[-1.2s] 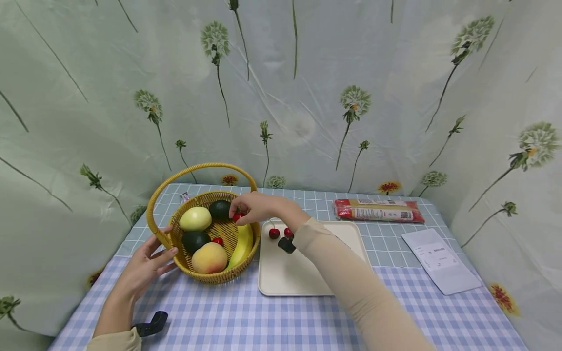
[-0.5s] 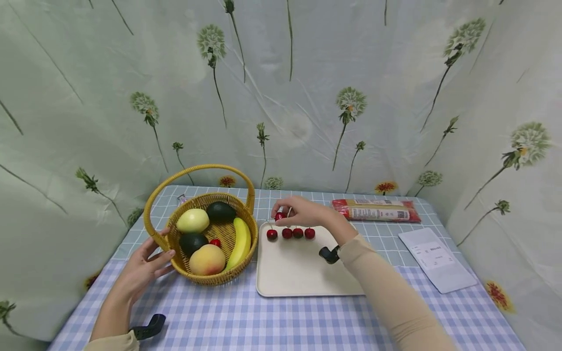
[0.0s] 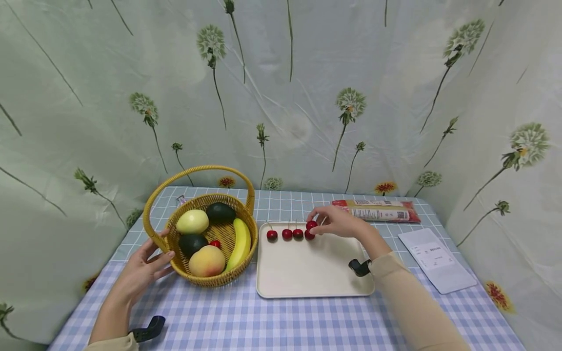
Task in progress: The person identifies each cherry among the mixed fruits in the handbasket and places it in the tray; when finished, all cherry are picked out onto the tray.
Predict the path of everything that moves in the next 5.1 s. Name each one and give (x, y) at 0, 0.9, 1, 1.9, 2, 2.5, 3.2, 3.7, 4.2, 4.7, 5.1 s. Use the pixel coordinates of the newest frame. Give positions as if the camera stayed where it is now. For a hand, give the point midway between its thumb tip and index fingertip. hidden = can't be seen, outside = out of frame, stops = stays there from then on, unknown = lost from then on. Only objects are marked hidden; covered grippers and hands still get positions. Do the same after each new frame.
red cherry: (312, 225) (324, 233) stops
right hand: (307, 230) (321, 236) (320, 237) (303, 225) (293, 224) (250, 231) (216, 236) (209, 243) (209, 248) stops

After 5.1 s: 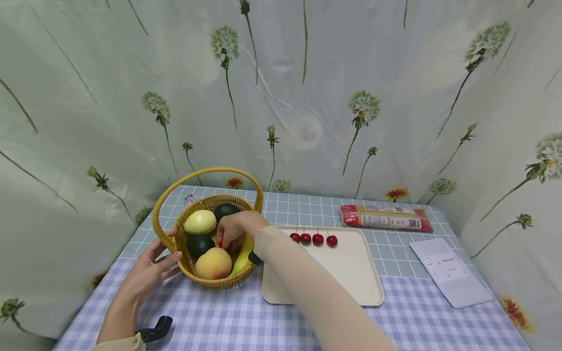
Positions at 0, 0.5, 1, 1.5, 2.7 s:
red cherry: (220, 244) (229, 233) (261, 225) (301, 222) (345, 240)
right hand: (218, 249) (224, 239) (256, 229) (296, 226) (341, 242)

